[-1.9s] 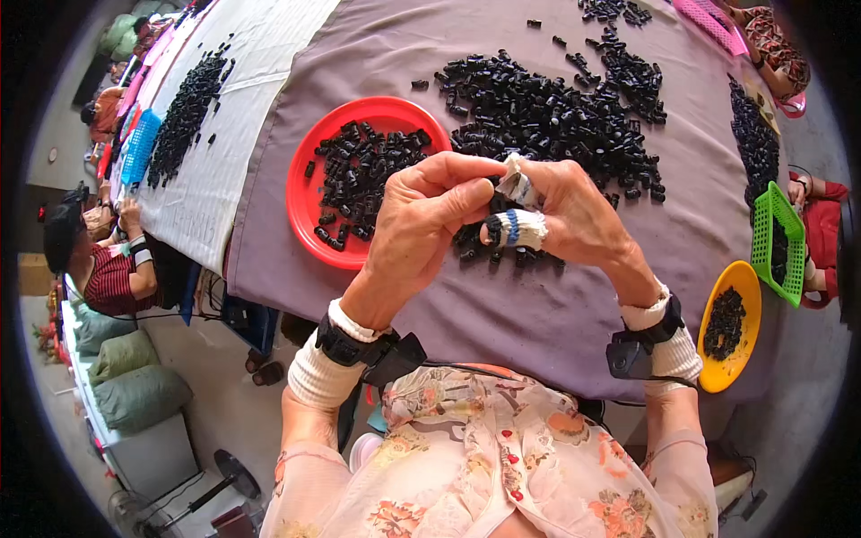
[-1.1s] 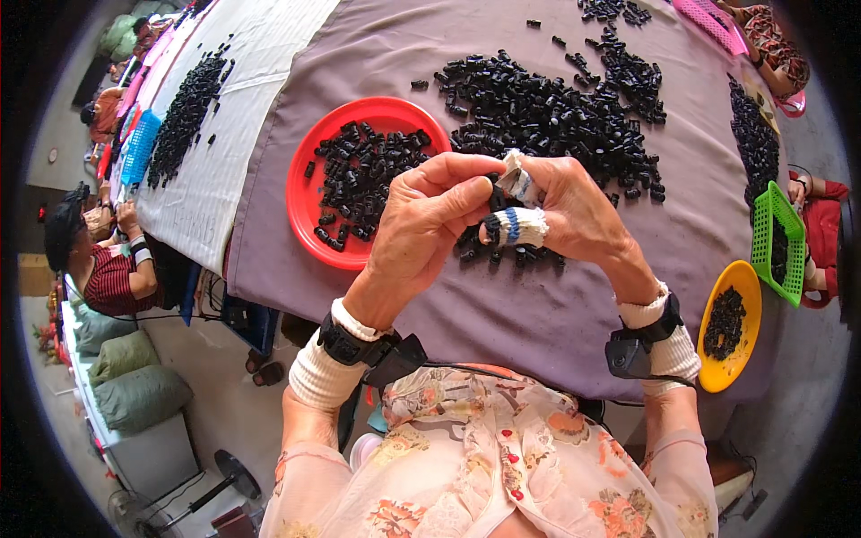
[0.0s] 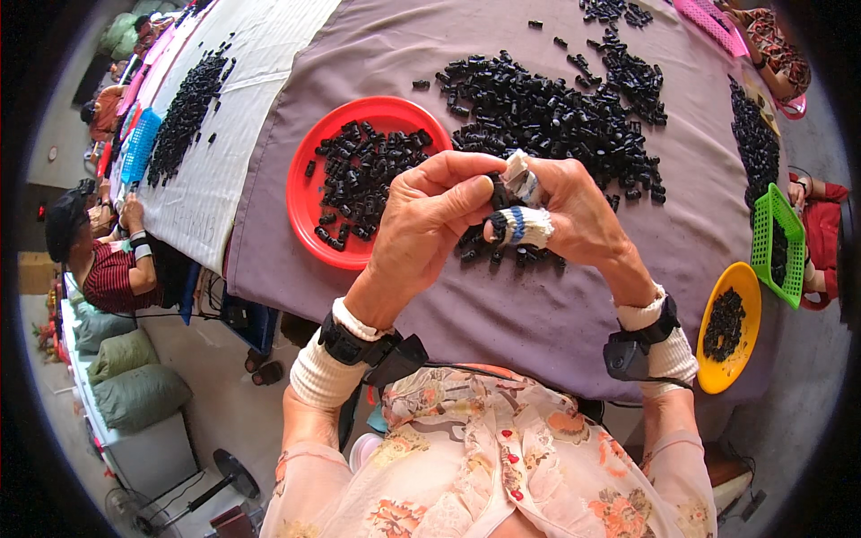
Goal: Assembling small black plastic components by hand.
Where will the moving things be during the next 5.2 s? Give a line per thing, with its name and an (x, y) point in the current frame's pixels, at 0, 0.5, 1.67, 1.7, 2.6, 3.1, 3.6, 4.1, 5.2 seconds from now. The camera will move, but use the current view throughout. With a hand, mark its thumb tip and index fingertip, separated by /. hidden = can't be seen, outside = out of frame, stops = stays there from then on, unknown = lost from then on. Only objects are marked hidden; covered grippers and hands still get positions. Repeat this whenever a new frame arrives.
small black plastic component: (498, 191) (503, 193) (488, 194) (488, 194) (496, 190) (484, 196) stops
left hand: (480, 180)/(496, 161) (486, 184)/(493, 163) (471, 181)/(489, 164) (471, 181)/(489, 164) (481, 187)/(490, 165) (460, 182)/(486, 167) (461, 188)/(488, 173) (466, 185)/(487, 171) (468, 185)/(488, 170)
right hand: (487, 228)/(509, 202) (490, 221)/(509, 194) (480, 228)/(503, 201) (481, 229)/(503, 201) (485, 227)/(506, 200) (479, 226)/(502, 199) (475, 241)/(503, 204) stops

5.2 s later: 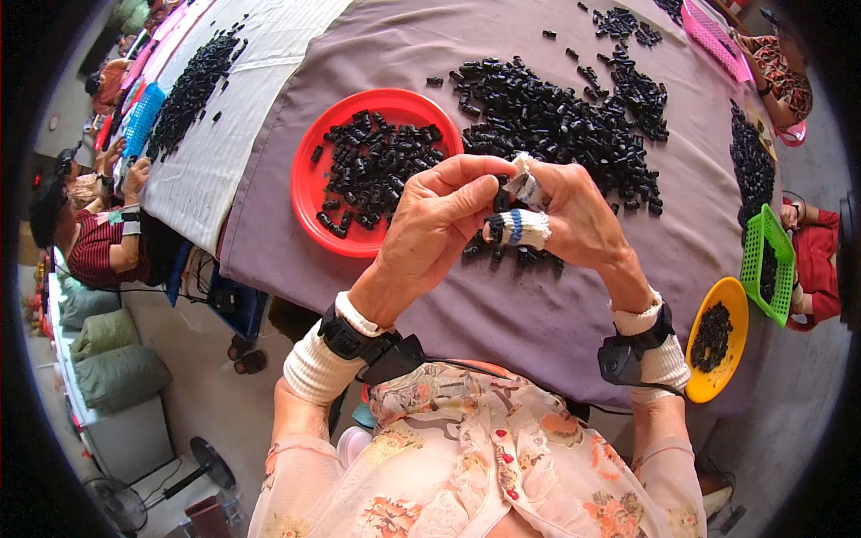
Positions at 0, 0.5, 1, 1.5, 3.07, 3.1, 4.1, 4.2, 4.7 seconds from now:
small metal trimming blade: (514, 186) (513, 189) (512, 181) (505, 170) (512, 196) stops
small black plastic component: (500, 195) (501, 195) (501, 186) (478, 180) (504, 206) stops
left hand: (486, 177)/(506, 164) (487, 176)/(503, 165) (487, 178)/(495, 159) (459, 169)/(483, 151) (481, 192)/(497, 170) (486, 196)/(501, 172) (485, 179)/(498, 175) (485, 179)/(498, 176) (487, 181)/(507, 174)
right hand: (492, 227)/(515, 198) (491, 225)/(509, 196) (488, 214)/(507, 186) (483, 202)/(504, 184) (505, 213)/(518, 196) (506, 215)/(518, 198) (496, 233)/(511, 208) stops

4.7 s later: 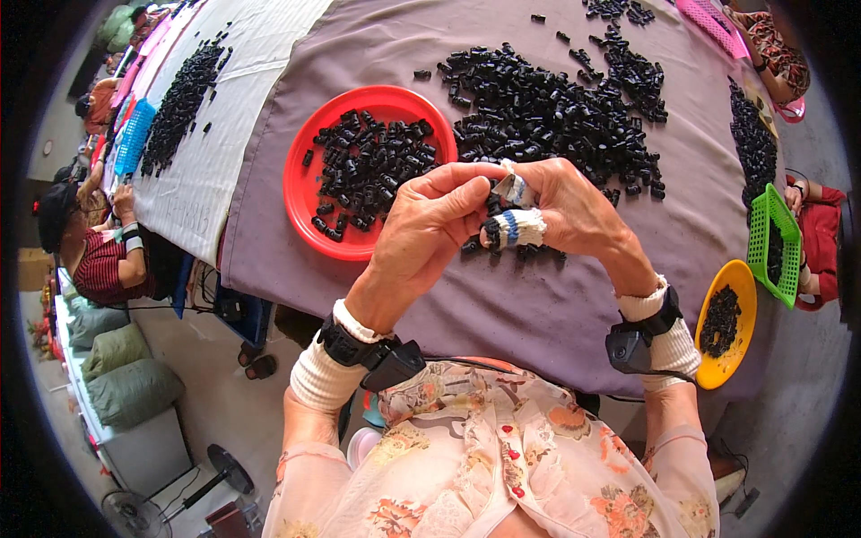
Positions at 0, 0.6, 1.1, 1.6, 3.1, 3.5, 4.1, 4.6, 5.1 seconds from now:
small metal trimming blade: (502, 188) (508, 192) (505, 185) (505, 190) (506, 185) hidden hidden hidden (500, 170)
small black plastic component: (492, 200) (497, 198) (494, 197) (495, 196) (497, 192) (459, 191) hidden hidden hidden
left hand: (478, 177)/(499, 169) (480, 173)/(502, 165) (476, 172)/(498, 164) (477, 174)/(499, 166) (485, 187)/(493, 168) (443, 167)/(456, 155) (569, 243)/(572, 233) (565, 221)/(567, 211) (458, 153)/(481, 143)
right hand: (488, 233)/(505, 203) (491, 232)/(509, 205) (486, 232)/(508, 201) (490, 231)/(508, 200) (491, 224)/(508, 199) (499, 206)/(517, 192) (598, 169)/(592, 170) (596, 182)/(595, 185) (485, 206)/(499, 184)

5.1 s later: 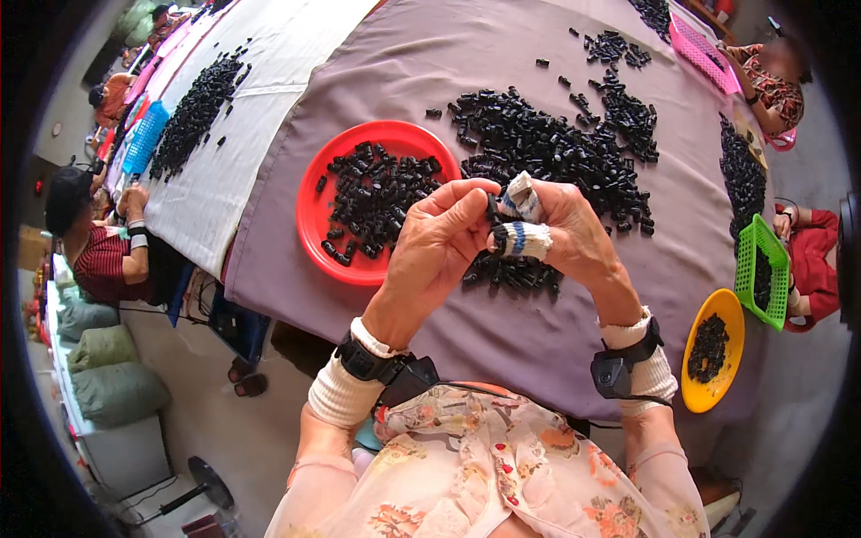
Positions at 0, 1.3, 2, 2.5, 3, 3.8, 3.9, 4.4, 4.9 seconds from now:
small metal trimming blade: (506, 207) (510, 213) (510, 218) (508, 218) (509, 221) (510, 221) (511, 221) (512, 220) (519, 229)
small black plastic component: (492, 208) (500, 223) (494, 223) (499, 228) (503, 230) (503, 231) (504, 231) (505, 231) (511, 239)
left hand: (471, 190)/(491, 182) (483, 215)/(492, 199) (477, 213)/(496, 199) (487, 213)/(502, 199) (489, 216)/(505, 203) (492, 214)/(506, 203) (492, 214)/(506, 203) (493, 214)/(507, 203) (501, 223)/(512, 212)
right hand: (492, 238)/(504, 219) (495, 248)/(507, 227) (497, 249)/(509, 231) (495, 261)/(515, 236) (494, 261)/(515, 238) (495, 261)/(517, 237) (494, 262)/(515, 236) (497, 259)/(515, 234) (502, 266)/(516, 246)

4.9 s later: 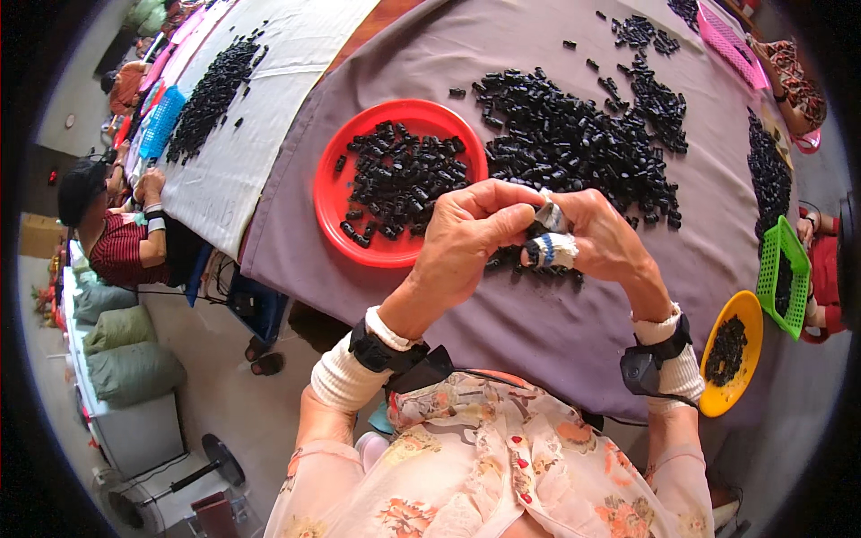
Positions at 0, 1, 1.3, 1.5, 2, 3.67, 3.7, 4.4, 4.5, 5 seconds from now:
left hand: (525, 209)/(537, 198) (517, 210)/(525, 205) (522, 220)/(531, 214) (532, 229)/(542, 210) (520, 200)/(532, 187) (534, 205)/(536, 188) (534, 205)/(535, 188) (521, 210)/(534, 185) stops
right hand: (525, 254)/(540, 233) (540, 231)/(550, 217) (549, 236)/(557, 220) (552, 233)/(563, 213) (557, 231)/(566, 214) (547, 236)/(557, 214) (546, 235)/(557, 214) (532, 245)/(547, 221) (530, 250)/(545, 222) (531, 253)/(541, 231)

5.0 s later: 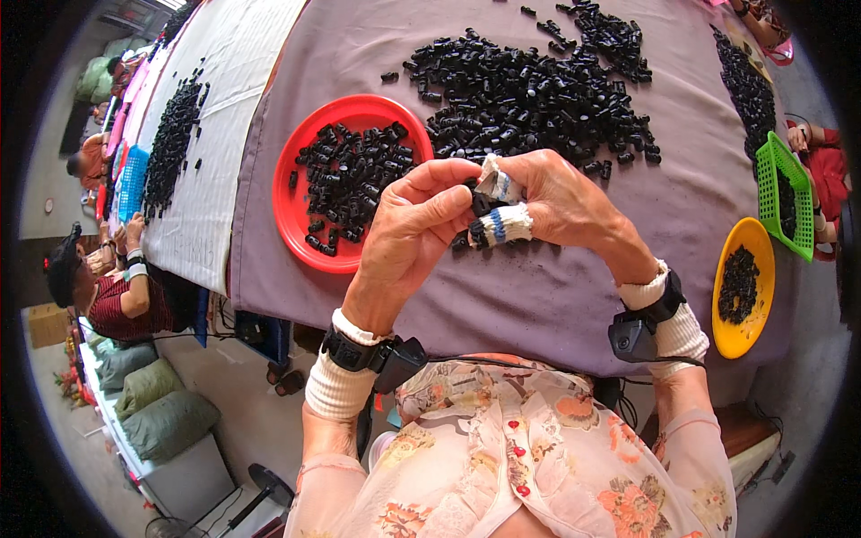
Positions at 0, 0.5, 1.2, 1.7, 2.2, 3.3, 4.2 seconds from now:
small black plastic component: (478, 198) (453, 184) hidden hidden hidden hidden hidden
left hand: (459, 191)/(470, 164) (434, 178)/(444, 156) (500, 247)/(506, 229) (494, 240)/(501, 224) (499, 226)/(498, 220) (503, 233)/(499, 218) (477, 198)/(475, 168)
right hand: (482, 229)/(491, 202) (483, 224)/(499, 208) (537, 170)/(539, 176) (545, 183)/(550, 188) (539, 188)/(543, 192) (537, 206)/(542, 206) (493, 216)/(500, 201)

